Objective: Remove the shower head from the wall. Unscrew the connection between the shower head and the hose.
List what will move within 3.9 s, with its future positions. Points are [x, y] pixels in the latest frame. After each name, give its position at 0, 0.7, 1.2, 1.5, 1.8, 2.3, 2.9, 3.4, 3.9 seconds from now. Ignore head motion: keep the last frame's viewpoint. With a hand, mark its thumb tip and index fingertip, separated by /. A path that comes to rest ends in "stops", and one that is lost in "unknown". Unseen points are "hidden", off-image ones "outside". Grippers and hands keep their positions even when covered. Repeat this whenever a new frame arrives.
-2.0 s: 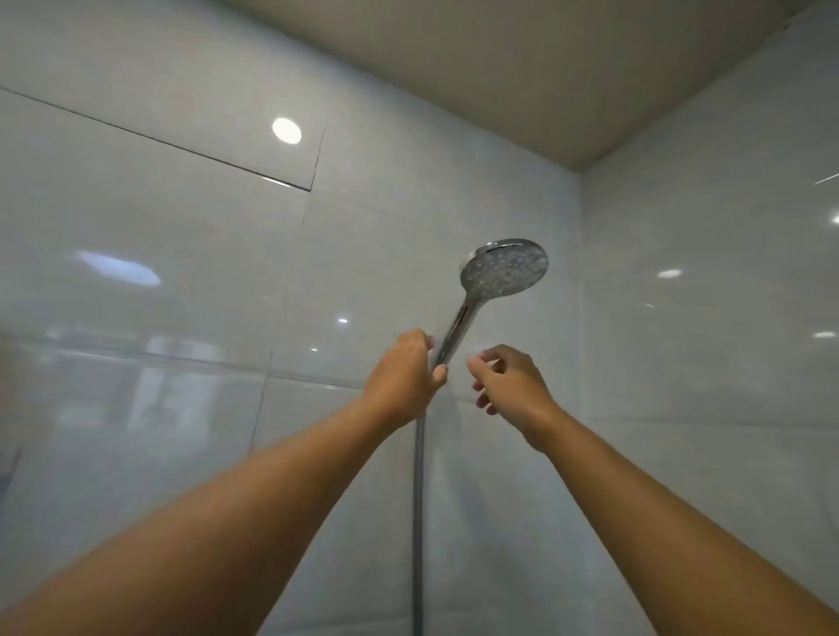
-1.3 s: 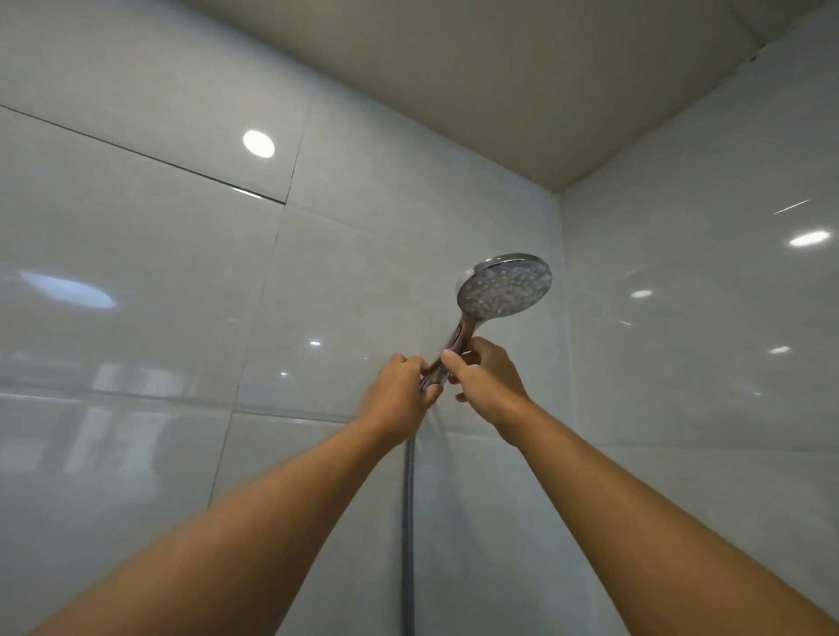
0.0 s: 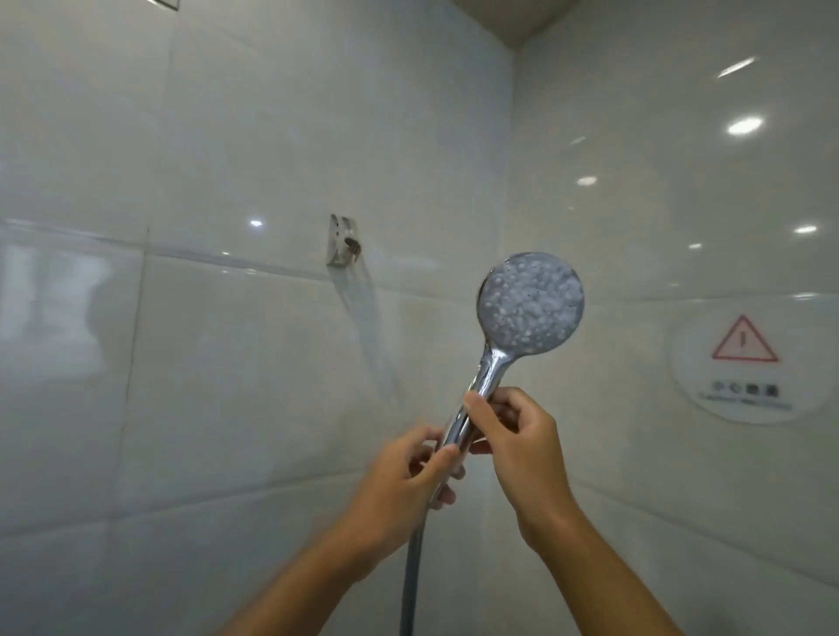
chrome handheld shower head: [509, 341] outside outside outside outside outside outside outside outside
grey flexible shower hose: [412, 584] outside outside outside outside outside outside outside outside
left hand: [457, 444]/[465, 447] outside outside outside outside outside outside outside outside
right hand: [469, 398]/[468, 408] outside outside outside outside outside outside outside outside

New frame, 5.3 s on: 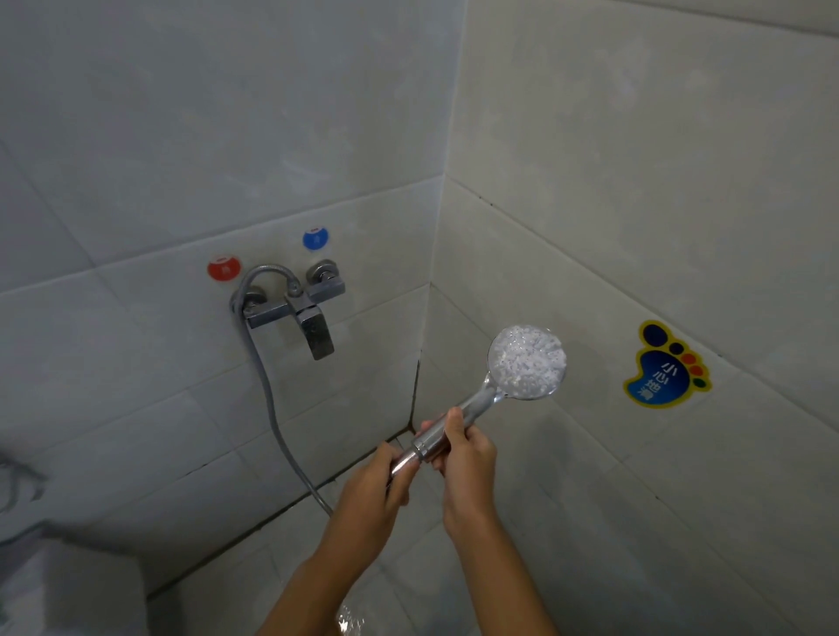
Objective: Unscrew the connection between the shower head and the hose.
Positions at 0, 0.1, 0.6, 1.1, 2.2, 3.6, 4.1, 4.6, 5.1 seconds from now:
chrome handheld shower head: [499, 384] [499, 384] [496, 380] [493, 380] [499, 385] [502, 382] [512, 391] [501, 466] [473, 531]
grey flexible shower hose: [273, 420] [277, 420] [283, 417] [276, 417] [278, 418] [281, 412] [282, 414] [293, 414] [318, 440]
left hand: [414, 465]/[412, 476] [412, 460]/[415, 477] [413, 458]/[413, 468] [415, 460]/[416, 471] [419, 466]/[413, 471] [422, 464]/[412, 455] [404, 453]/[403, 472] [397, 510]/[403, 518] [421, 552]/[417, 555]
right hand: [451, 413]/[431, 424] [452, 412]/[430, 423] [449, 408]/[429, 419] [449, 410]/[430, 420] [452, 411]/[435, 420] [454, 405]/[436, 414] [465, 403]/[446, 411] [465, 491]/[447, 504] [458, 566]/[450, 577]

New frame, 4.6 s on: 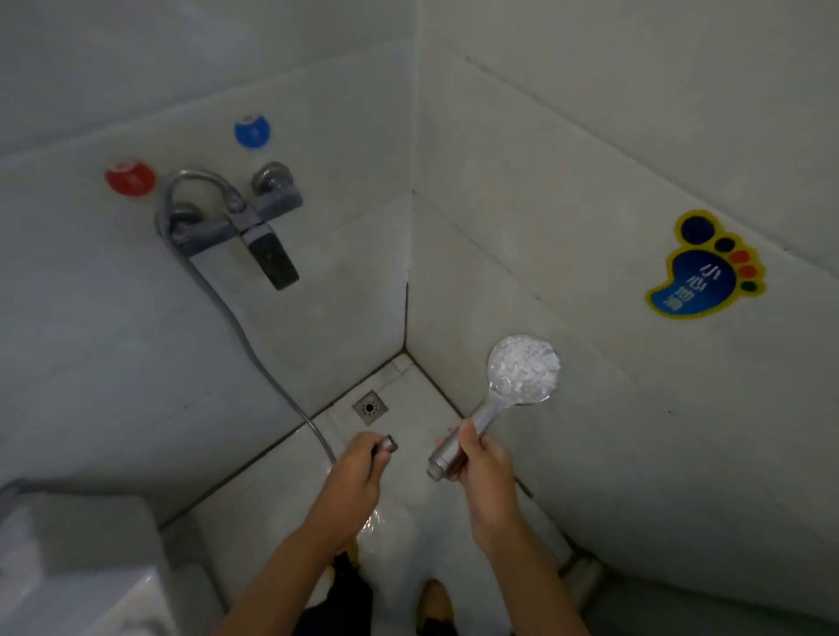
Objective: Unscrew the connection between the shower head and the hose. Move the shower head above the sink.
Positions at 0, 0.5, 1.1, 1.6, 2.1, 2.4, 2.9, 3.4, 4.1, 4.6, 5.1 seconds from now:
chrome handheld shower head: [502, 395] [472, 452] [448, 483] [438, 493] [438, 493] [434, 481] [443, 474] [279, 566] outside hidden hidden
grey flexible shower hose: [252, 354] [287, 374] [338, 429] [340, 451] hidden hidden hidden hidden hidden hidden hidden
left hand: [386, 449]/[393, 458] [420, 475]/[416, 478] [416, 495]/[414, 494] [408, 502]/[406, 496] [401, 506]/[400, 504] [415, 497]/[418, 500] [406, 505]/[413, 502] outside unknown
right hand: [462, 424]/[442, 439] [458, 486]/[450, 497] [440, 509]/[437, 515] [432, 515]/[429, 522] [431, 517]/[428, 524] [427, 507]/[422, 514] [435, 518]/[426, 534] outside outside unknown

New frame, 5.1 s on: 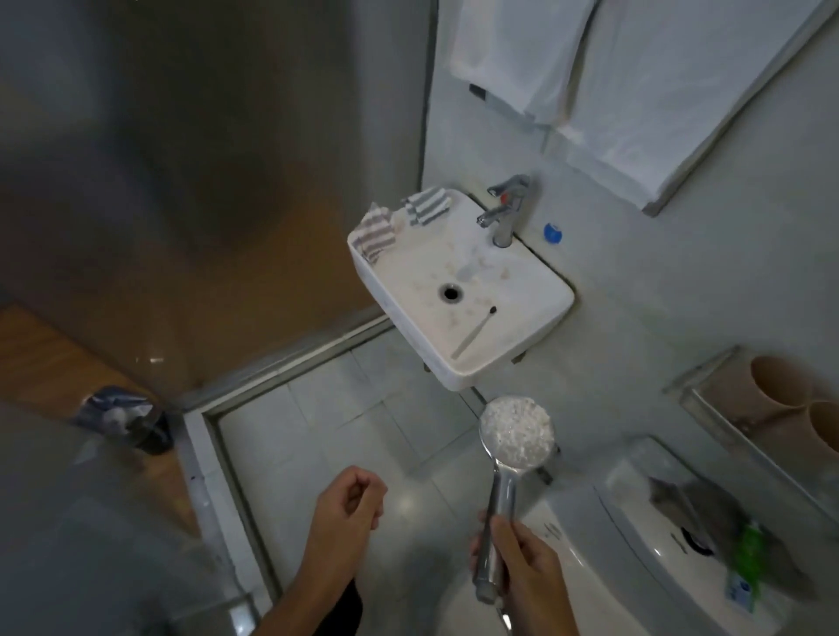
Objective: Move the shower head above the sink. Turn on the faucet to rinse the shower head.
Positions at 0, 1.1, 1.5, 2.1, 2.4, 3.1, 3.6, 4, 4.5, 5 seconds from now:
chrome handheld shower head: [509, 467] [457, 266] [461, 257] [443, 250] [442, 249] [443, 252] [441, 253] [443, 253] [448, 250] [454, 244]
chrome sink faucet lever: [507, 186] [507, 186] [507, 186] [505, 189] [508, 190] [510, 189] [511, 191] [513, 193] [512, 201] [510, 212]
left hand: [374, 487]/[380, 500] [437, 274]/[440, 291] [454, 269]/[457, 275] [425, 256]/[429, 264] [425, 255]/[429, 263] [428, 258]/[431, 265] [426, 257]/[428, 266] [428, 258]/[429, 266] [435, 255]/[436, 262] [440, 250]/[440, 256]
right hand: [483, 513]/[469, 524] [442, 279]/[426, 287] [446, 277]/[435, 286] [518, 178]/[490, 190] [512, 182]/[496, 185] [515, 181]/[498, 178] [516, 180]/[499, 178] [516, 182]/[501, 177] [527, 183]/[501, 191] [464, 327]/[469, 335]

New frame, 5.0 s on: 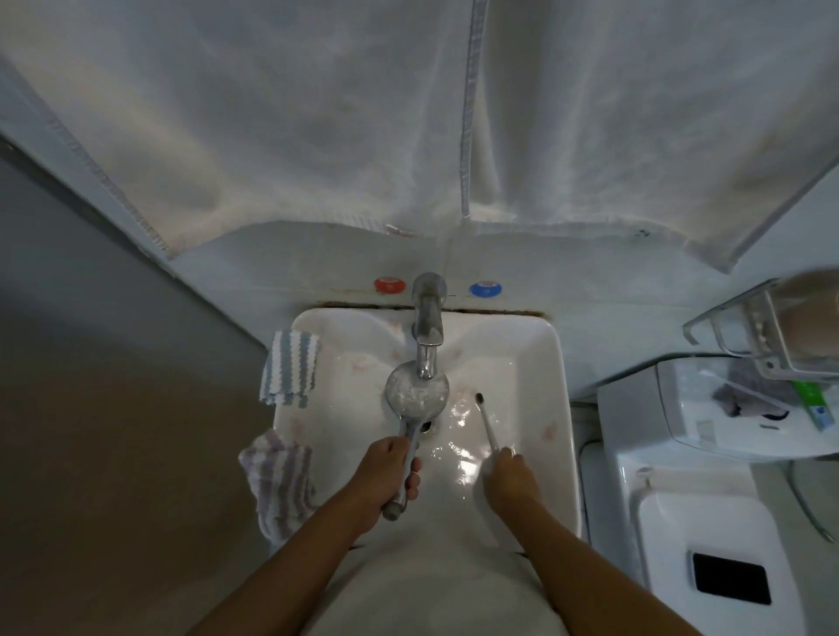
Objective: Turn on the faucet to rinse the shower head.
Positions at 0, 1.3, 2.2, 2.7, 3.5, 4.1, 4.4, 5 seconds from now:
chrome handheld shower head: [413, 418] [412, 418] [420, 424] [416, 423] [411, 411] [415, 408] [423, 406] [399, 406]
white toothbrush with dark bristles: [492, 435] [460, 404] [462, 406] [460, 408] [464, 413] [445, 424] [448, 422] [462, 414]
left hand: [407, 444]/[420, 456] [414, 450]/[404, 456] [406, 458]/[394, 453] [408, 456]/[396, 454] [404, 445]/[391, 447] [408, 441]/[397, 444] [416, 439]/[407, 440] [395, 439]/[389, 446]
right hand: [496, 467]/[500, 461] [469, 412]/[475, 422] [471, 419]/[476, 426] [469, 426]/[476, 436] [473, 429]/[478, 438] [451, 430]/[457, 436] [463, 433]/[468, 439] [468, 428]/[473, 436]

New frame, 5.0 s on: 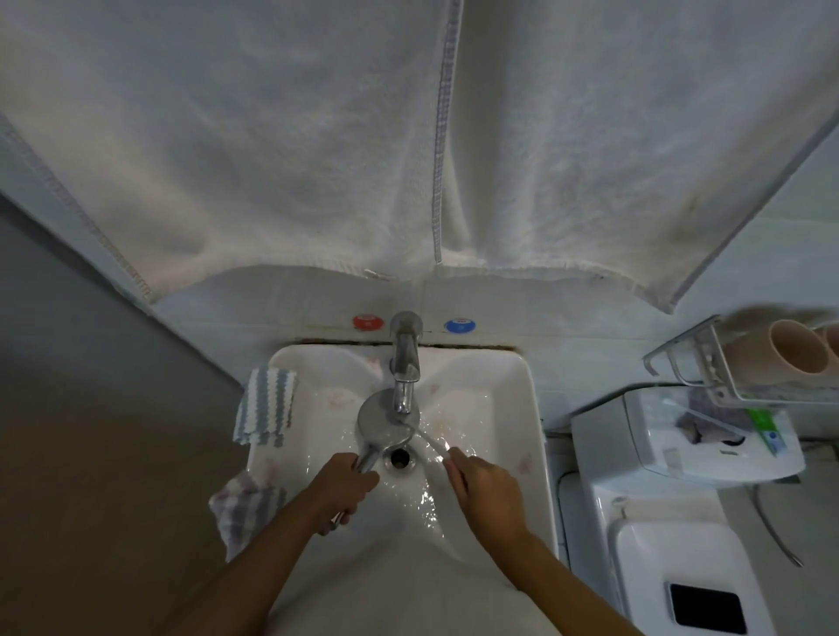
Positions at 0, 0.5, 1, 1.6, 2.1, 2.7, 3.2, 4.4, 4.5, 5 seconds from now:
chrome handheld shower head: [378, 442] [379, 443] [372, 441] [370, 451] [369, 453] [378, 457] [384, 462] [370, 444] stops
white toothbrush with dark bristles: [439, 449] [436, 449] [430, 466] [443, 447] [437, 451] [446, 441] [440, 442] [437, 456] [443, 448] [442, 451]
left hand: [373, 476]/[367, 484] [375, 477]/[370, 483] [373, 477]/[368, 484] [366, 488]/[355, 493] [362, 490]/[357, 495] [367, 492]/[356, 491] [367, 497]/[358, 494] [368, 483]/[363, 489] stops

